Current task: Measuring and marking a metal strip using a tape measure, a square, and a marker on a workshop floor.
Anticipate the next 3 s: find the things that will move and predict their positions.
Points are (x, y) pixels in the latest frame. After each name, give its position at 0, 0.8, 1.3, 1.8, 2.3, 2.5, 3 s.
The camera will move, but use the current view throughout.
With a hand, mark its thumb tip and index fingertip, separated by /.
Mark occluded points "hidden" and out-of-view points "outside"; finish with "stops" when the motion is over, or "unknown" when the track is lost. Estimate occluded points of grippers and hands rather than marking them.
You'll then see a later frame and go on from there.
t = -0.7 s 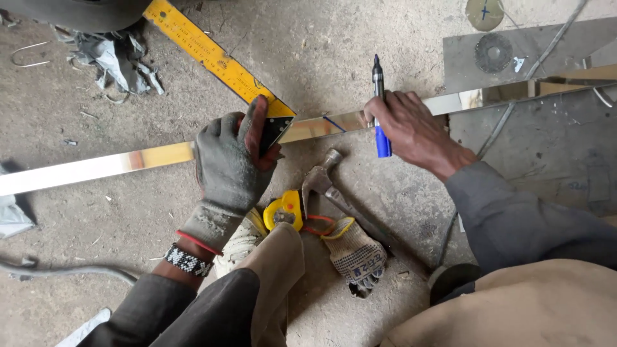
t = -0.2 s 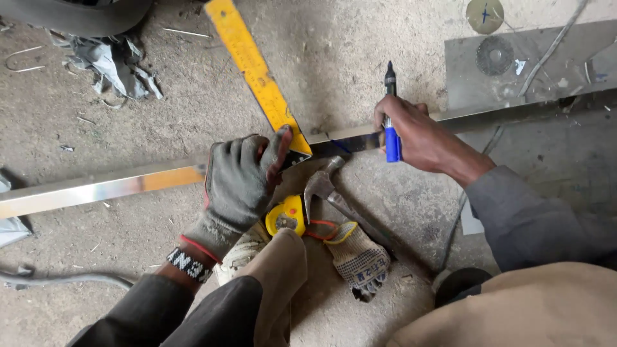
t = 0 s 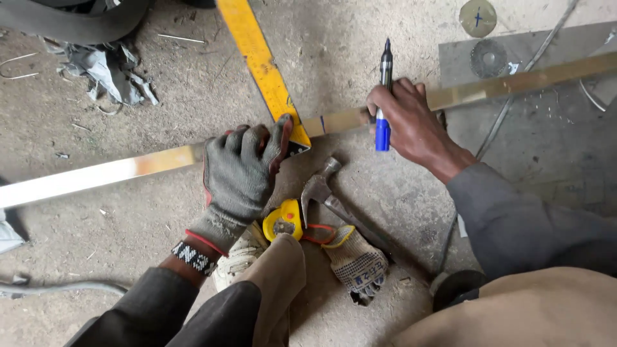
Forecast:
yellow try square with black handle: (269, 79) (283, 70) outside stops
long shiny metal strip: (316, 126) (315, 103) (303, 98) stops
marker pen: (385, 87) (403, 72) (350, 94) (351, 80) (342, 32) (339, 40) (339, 41)
blue marker cap: (383, 136) (462, 68) (321, 45) (253, 11) (285, 30) (292, 30) (304, 4)
left hand: (290, 153)/(288, 126) (269, 113)/(279, 80) (308, 56)/(298, 2) (234, 16)/outside (265, 25)/(302, 4) (287, 19)/(305, 6) (296, 13)/(291, 9)
right hand: (373, 132)/(374, 114) (403, 67)/(383, 69) (333, 96)/(322, 93) (333, 91)/(335, 84) (352, 45)/(353, 23) (343, 51)/(342, 30) (348, 52)/(339, 51)

